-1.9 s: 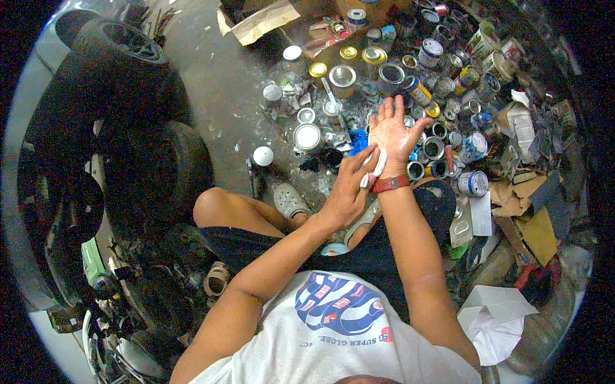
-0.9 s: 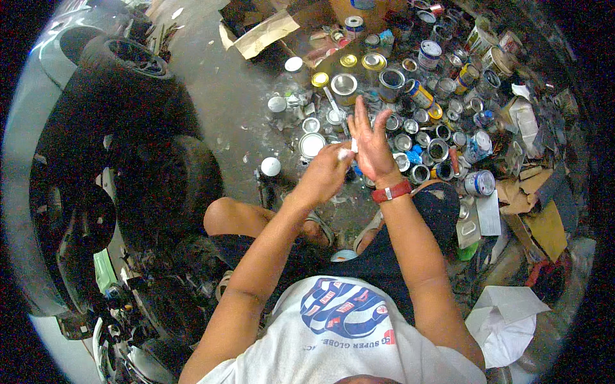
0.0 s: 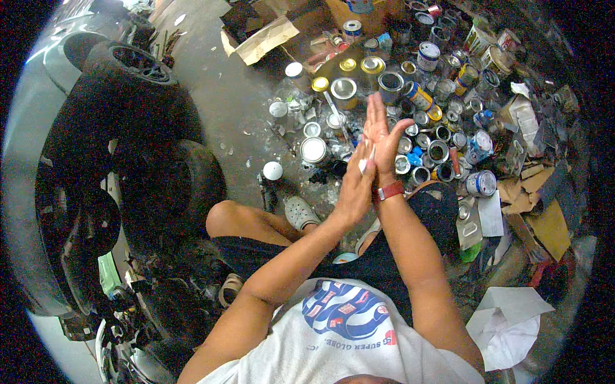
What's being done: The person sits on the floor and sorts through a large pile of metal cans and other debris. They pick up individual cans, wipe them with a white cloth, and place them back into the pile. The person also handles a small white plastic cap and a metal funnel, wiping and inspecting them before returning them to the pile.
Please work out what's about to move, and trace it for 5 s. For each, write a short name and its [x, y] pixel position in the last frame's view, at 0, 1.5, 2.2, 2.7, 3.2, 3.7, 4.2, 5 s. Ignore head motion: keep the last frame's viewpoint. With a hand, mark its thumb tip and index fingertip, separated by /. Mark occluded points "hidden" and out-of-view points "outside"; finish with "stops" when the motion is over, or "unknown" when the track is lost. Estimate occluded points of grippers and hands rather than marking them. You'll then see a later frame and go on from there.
white wiping cloth: [365, 161] [350, 125] [348, 161] [344, 153] [339, 121] [347, 143] [343, 142] [324, 143]
left hand: [371, 160]/[367, 139] [283, 124]/[330, 119] [285, 120]/[347, 114] [347, 143]/[323, 114] [345, 151]/[335, 114] [350, 185]/[360, 164] [334, 142]/[348, 133] [299, 134]/[335, 127]
right hand: [413, 122]/[376, 91] [360, 115]/[356, 99] [362, 123]/[338, 120] [346, 135]/[332, 134] [339, 131]/[331, 141] [349, 133]/[341, 136] [370, 138]/[330, 142] [317, 151]/[321, 137]

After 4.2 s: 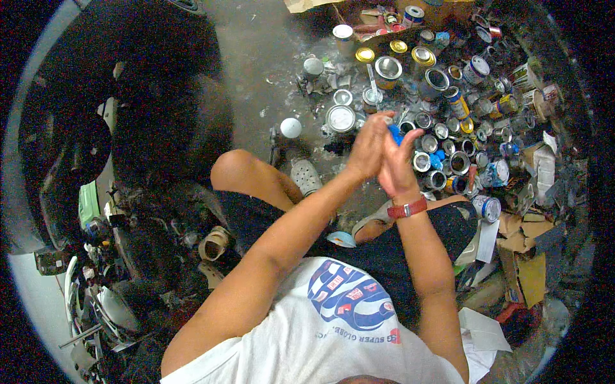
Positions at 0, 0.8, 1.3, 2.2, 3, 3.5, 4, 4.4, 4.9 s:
white wiping cloth: [387, 122] [367, 117] [395, 128] [361, 71] [459, 111] [442, 104] [398, 51] [433, 56] [399, 110]
spray gun with metal cup: [283, 147] [283, 147] [283, 147] [268, 73] [408, 104] [415, 111] [395, 102] [412, 88] [415, 86]
white plastic cup lid: [290, 128] [290, 128] [290, 128] [293, 58] [441, 90] [438, 76] [427, 61] [416, 49] [408, 41]
left hand: [379, 119]/[392, 115] [343, 98]/[381, 104] [228, 111]/[223, 108] [260, 90]/[257, 89] [388, 117]/[379, 117] [395, 121]/[387, 131] [386, 109]/[386, 134] [386, 112]/[382, 131] [377, 99]/[394, 121]
right hand: [421, 130]/[371, 117] [359, 123]/[364, 109] [386, 122]/[392, 124] [377, 67]/[373, 53] [455, 99]/[454, 75] [450, 88]/[454, 69] [392, 89]/[373, 52] [426, 53]/[432, 38] [399, 110]/[395, 102]

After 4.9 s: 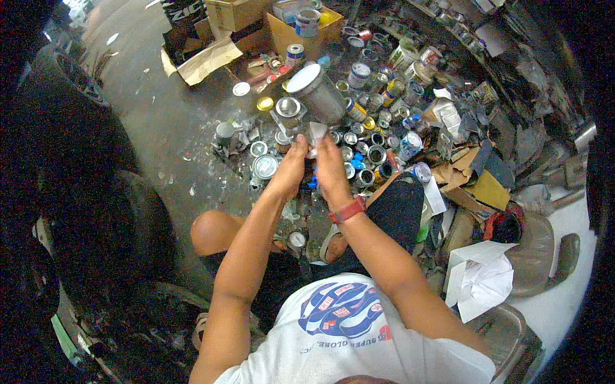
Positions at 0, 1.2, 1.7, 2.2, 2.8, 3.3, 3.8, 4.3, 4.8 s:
white wiping cloth: [317, 134] [345, 122] [316, 134] [325, 132] [324, 128] [325, 95] [335, 161] [321, 151] [297, 165]
spray gun with metal cup: [322, 110] [315, 115] [330, 123] [337, 124] [358, 124] [345, 149] [316, 124] stops
white plastic cup lid: [304, 78] [334, 79] [355, 107] [360, 111] [379, 120] [335, 100] [293, 85] [281, 92] [288, 93]
left hand: [297, 133]/[314, 146] [293, 131]/[312, 137] [286, 139]/[301, 139] [300, 139]/[304, 132] [316, 150]/[312, 135] [351, 170]/[327, 139] [299, 147]/[293, 147] [290, 151]/[292, 160] [280, 148]/[296, 155]
right hand: [318, 134]/[311, 130] [355, 121]/[351, 105] [319, 166]/[312, 153] [325, 175]/[318, 154] [332, 142]/[324, 126] [327, 98]/[336, 89] [351, 147]/[338, 143] [320, 158]/[322, 158] [308, 175]/[297, 164]

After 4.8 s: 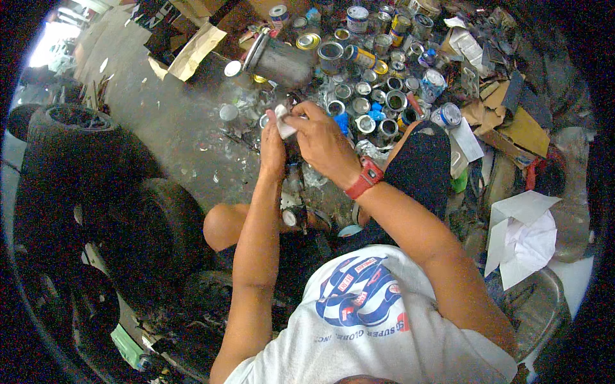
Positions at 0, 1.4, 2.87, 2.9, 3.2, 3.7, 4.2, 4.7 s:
white wiping cloth: [284, 121] [308, 153] [284, 135] [290, 134] [273, 113] [353, 73] [317, 77] [349, 61]
spray gun with metal cup: [291, 77] [255, 77] [268, 77] [269, 77] [271, 76] [282, 75] [288, 72] [291, 71]
white plastic cup lid: [255, 52] [216, 52] [224, 59] [225, 60] [227, 68] [232, 61] [241, 55] [248, 52]
left hand: [267, 109]/[291, 113] [237, 105]/[259, 93] [245, 109]/[283, 105] [244, 111]/[282, 106] [252, 112]/[286, 102] [253, 103]/[296, 99] [259, 100]/[302, 104] [262, 99]/[305, 100]
right hand: [299, 129]/[286, 120] [319, 156]/[316, 138] [296, 145]/[294, 136] [302, 149]/[299, 140] [288, 126]/[284, 119] [348, 91]/[354, 76] [322, 77]/[321, 66] [355, 54]/[360, 43]

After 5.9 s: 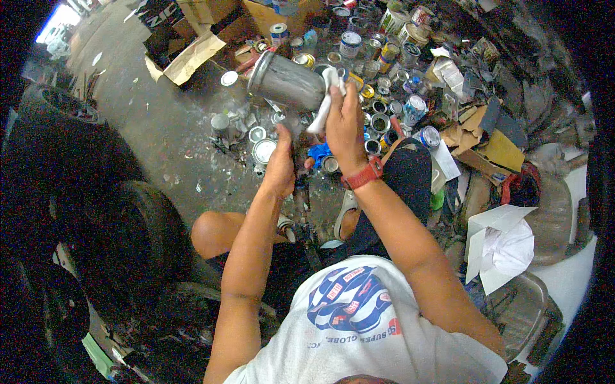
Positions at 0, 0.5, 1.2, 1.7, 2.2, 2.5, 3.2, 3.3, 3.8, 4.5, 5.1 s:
white wiping cloth: [325, 101] [330, 90] [325, 86] [346, 86] [359, 122] [364, 141] [343, 108] [343, 107] [365, 114] [356, 107] [344, 125]
spray gun with metal cup: [300, 94] [303, 95] [300, 94] [317, 97] [321, 116] [329, 108] [312, 107] [310, 108] [291, 123] [310, 126] [258, 140]
white plastic cup lid: [258, 73] [263, 72] [261, 73] [283, 72] [345, 102] [363, 114] [336, 99] [333, 98] [363, 112] [349, 126] [349, 126]
left hand: [277, 122]/[313, 133] [278, 121]/[315, 130] [279, 120]/[314, 129] [282, 123]/[305, 128] [308, 130]/[296, 106] [304, 138]/[301, 107] [296, 132]/[288, 106] [294, 132]/[286, 107] [284, 140]/[280, 141] [297, 127]/[288, 117] [261, 143]/[259, 141]
right hand: [329, 89]/[335, 91] [338, 78]/[342, 80] [331, 85]/[330, 82] [348, 88]/[345, 84] [339, 124]/[341, 105] [387, 126]/[374, 115] [326, 115]/[339, 79] [329, 115]/[333, 78] [361, 126]/[363, 107] [350, 96]/[352, 97] [322, 108]/[319, 100]

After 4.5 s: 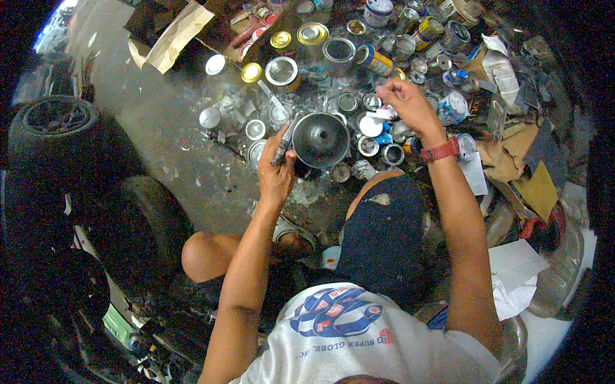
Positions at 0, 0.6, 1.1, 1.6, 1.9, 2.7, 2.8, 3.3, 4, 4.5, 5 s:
white wiping cloth: [383, 111] [358, 169] [339, 205] [375, 189] [386, 183] [358, 239] [358, 237] [358, 231] [346, 232] [357, 219] [362, 295]
spray gun with metal cup: [315, 142] [251, 150] [297, 150] [319, 161] [282, 144] [290, 165] [291, 163] [292, 158] [288, 159] [312, 175] [322, 171]
small metal spray nozzle cap: hidden hidden hidden hidden hidden [335, 207] [336, 205] [341, 199] [338, 195] [360, 183] [343, 257]
left hand: [297, 147]/[287, 126] [253, 158]/[254, 148] [271, 163]/[272, 163] [288, 166]/[278, 145] [272, 152]/[274, 144] [288, 173]/[293, 163] [290, 177]/[295, 166] [284, 167]/[295, 163] [283, 166]/[289, 156] [293, 173]/[302, 161] [292, 169]/[287, 147]
right hand: [377, 97]/[379, 96] [327, 147]/[325, 125] [292, 225]/[305, 154] [324, 204]/[316, 149] [365, 143]/[364, 124] [327, 214]/[340, 197] [330, 214]/[341, 190] [329, 196]/[334, 174] [337, 190]/[331, 180] [348, 193]/[354, 170] [335, 270]/[344, 240]

